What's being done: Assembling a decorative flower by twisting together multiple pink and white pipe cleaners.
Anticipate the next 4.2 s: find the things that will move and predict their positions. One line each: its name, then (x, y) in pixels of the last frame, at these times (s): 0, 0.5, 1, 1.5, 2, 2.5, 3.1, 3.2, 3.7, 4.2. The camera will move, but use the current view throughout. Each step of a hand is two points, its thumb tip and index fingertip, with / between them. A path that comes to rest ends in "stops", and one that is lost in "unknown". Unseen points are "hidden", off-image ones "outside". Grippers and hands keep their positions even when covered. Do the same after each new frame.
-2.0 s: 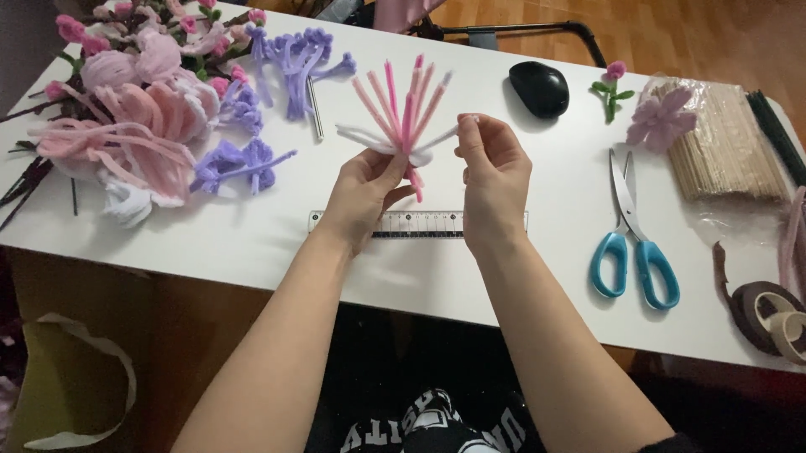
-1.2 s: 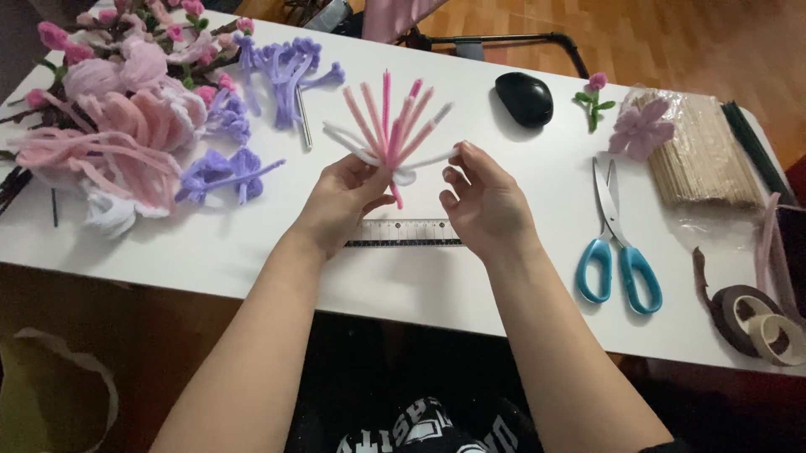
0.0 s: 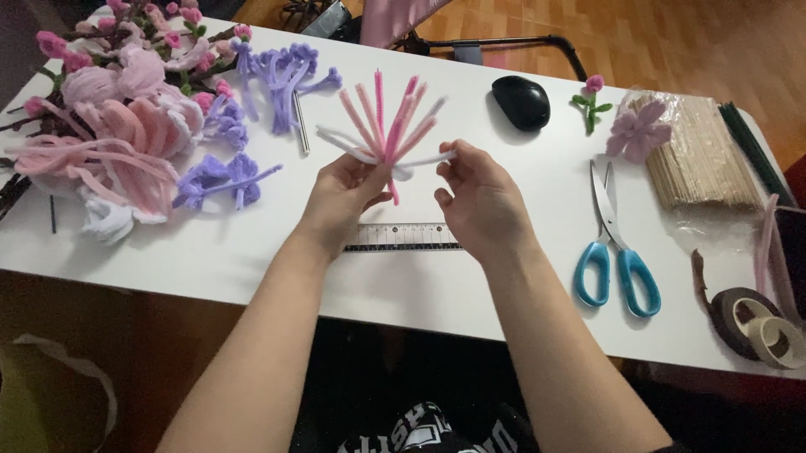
pink and white pipe cleaner flower: (388, 151) (373, 154) (387, 143) (386, 146) (380, 149) (375, 160) (365, 156) (361, 158) (350, 153) (342, 144)
left hand: (395, 164)/(392, 151) (386, 165)/(386, 153) (391, 157)/(386, 145) (393, 159)/(389, 148) (393, 156)/(390, 147) (392, 168)/(387, 156) (380, 167)/(380, 150) (378, 169)/(378, 152) (364, 169)/(366, 147) (357, 160)/(356, 138)
right hand: (463, 142)/(448, 143) (436, 170)/(434, 178) (455, 120)/(450, 127) (451, 133)/(444, 136) (447, 141)/(434, 143) (432, 154)/(431, 166) (424, 163)/(423, 183) (416, 163)/(414, 180) (401, 190)/(404, 195) (402, 150)/(404, 159)

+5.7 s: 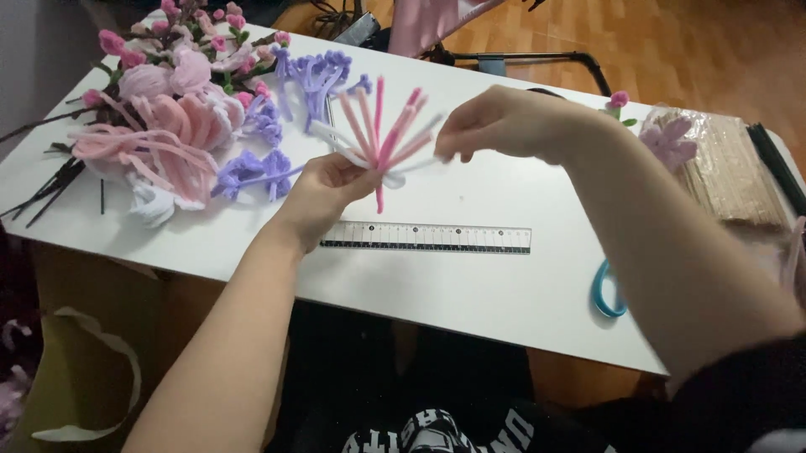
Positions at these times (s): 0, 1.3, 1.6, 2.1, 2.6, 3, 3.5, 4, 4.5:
left hand: (383, 173)/(390, 163) (388, 175)/(383, 158) (391, 177)/(389, 156) (385, 165)/(378, 150) (402, 171)/(397, 156) (398, 173)/(395, 152) (390, 161)/(386, 147) (409, 172)/(401, 161) (404, 182)/(403, 168)
right hand: (440, 150)/(443, 167) (420, 157)/(426, 163) (437, 178)/(434, 171) (426, 156)/(426, 166) (427, 149)/(421, 153) (436, 163)/(431, 169) (443, 139)/(441, 157) (422, 146)/(423, 150) (419, 177)/(417, 177)

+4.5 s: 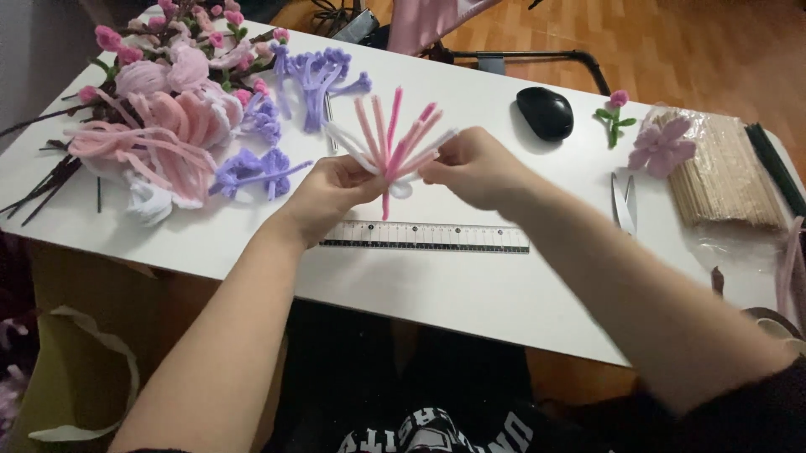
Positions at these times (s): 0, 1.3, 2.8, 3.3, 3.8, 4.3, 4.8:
pink and white pipe cleaner flower: (388, 165) (400, 153) (400, 141) (402, 146) (405, 151) (403, 147) (421, 151)
left hand: (405, 179)/(404, 165) (400, 166)/(402, 163) (405, 165)/(407, 152) (410, 168)/(413, 152) (413, 174)/(418, 159) (408, 163)/(416, 159) (414, 148)/(418, 157)
right hand: (420, 174)/(418, 174) (412, 147)/(412, 151) (410, 144)/(412, 155) (427, 155)/(425, 158) (428, 165)/(429, 166) (425, 155)/(424, 163) (434, 169)/(430, 167)

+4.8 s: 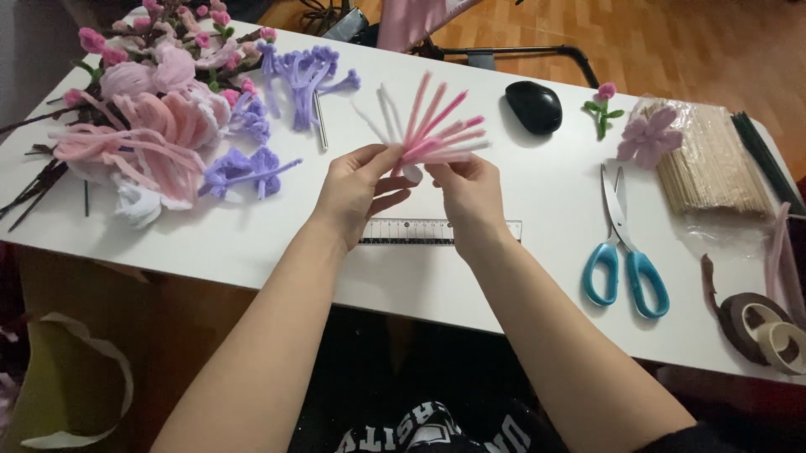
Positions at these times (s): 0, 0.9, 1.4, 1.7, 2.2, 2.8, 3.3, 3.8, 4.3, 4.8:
pink and white pipe cleaner flower: (412, 146) (395, 158) (405, 167) (403, 178) (401, 166) (416, 166) (406, 167) (404, 163) (414, 163) (415, 167)
left hand: (405, 143)/(409, 152) (397, 167)/(398, 151) (404, 161)/(406, 151) (412, 168)/(413, 166) (399, 162)/(403, 155) (415, 160)/(420, 163) (403, 162)/(408, 169) (405, 154)/(411, 162) (415, 159)/(418, 167) (416, 163)/(419, 170)
right hand: (425, 163)/(421, 162) (408, 168)/(408, 165) (419, 157)/(424, 171) (418, 178)/(428, 186) (413, 161)/(415, 162) (428, 169)/(432, 172) (410, 167)/(417, 169) (425, 172)/(421, 170) (430, 166)/(426, 164) (431, 165)/(429, 168)

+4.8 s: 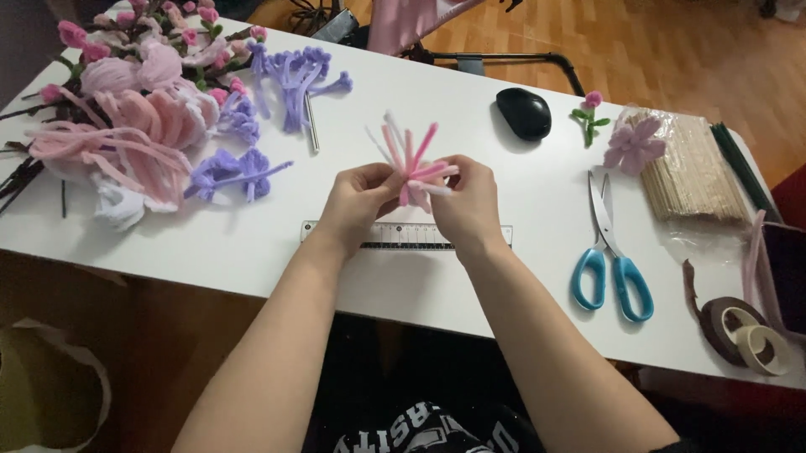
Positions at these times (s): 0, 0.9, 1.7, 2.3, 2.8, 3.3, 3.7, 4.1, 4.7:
pink and white pipe cleaner flower: (411, 174) (397, 170) (411, 171) (421, 160) (406, 144) (407, 152) (407, 160) (405, 158) (394, 152)
left hand: (412, 169)/(414, 176) (395, 160)/(401, 164) (410, 169)/(412, 173) (415, 160)/(418, 159) (414, 166)/(413, 155) (407, 170)/(415, 163) (417, 183)/(416, 178) (420, 179)/(410, 177) (403, 172)/(401, 166)
right hand: (428, 172)/(425, 175) (427, 162)/(424, 173) (430, 172)/(424, 178) (429, 172)/(424, 175) (416, 159)/(416, 167) (450, 131)/(452, 137) (451, 151)/(451, 140) (464, 151)/(458, 146) (463, 151)/(460, 150)

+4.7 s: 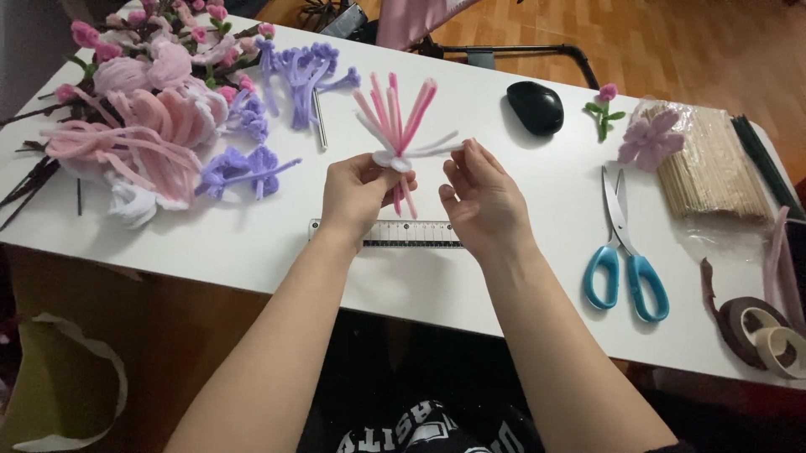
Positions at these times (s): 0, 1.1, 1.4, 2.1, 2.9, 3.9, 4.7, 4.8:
pink and white pipe cleaner flower: (398, 146) (435, 135) (432, 138) (425, 150) (424, 136) (429, 141) (410, 137) (414, 141)
left hand: (407, 166)/(405, 161) (409, 158)/(405, 150) (417, 148)/(406, 142) (410, 167)/(406, 148) (430, 152)/(422, 150) (388, 175)/(378, 166) (415, 157)/(412, 152) (419, 164)/(416, 156)
right hand: (468, 144)/(465, 144) (435, 145)/(428, 149) (435, 146)/(427, 150) (430, 147)/(425, 148) (423, 150)/(417, 147) (432, 170)/(417, 173) (471, 131)/(474, 113) (475, 120)/(473, 110)

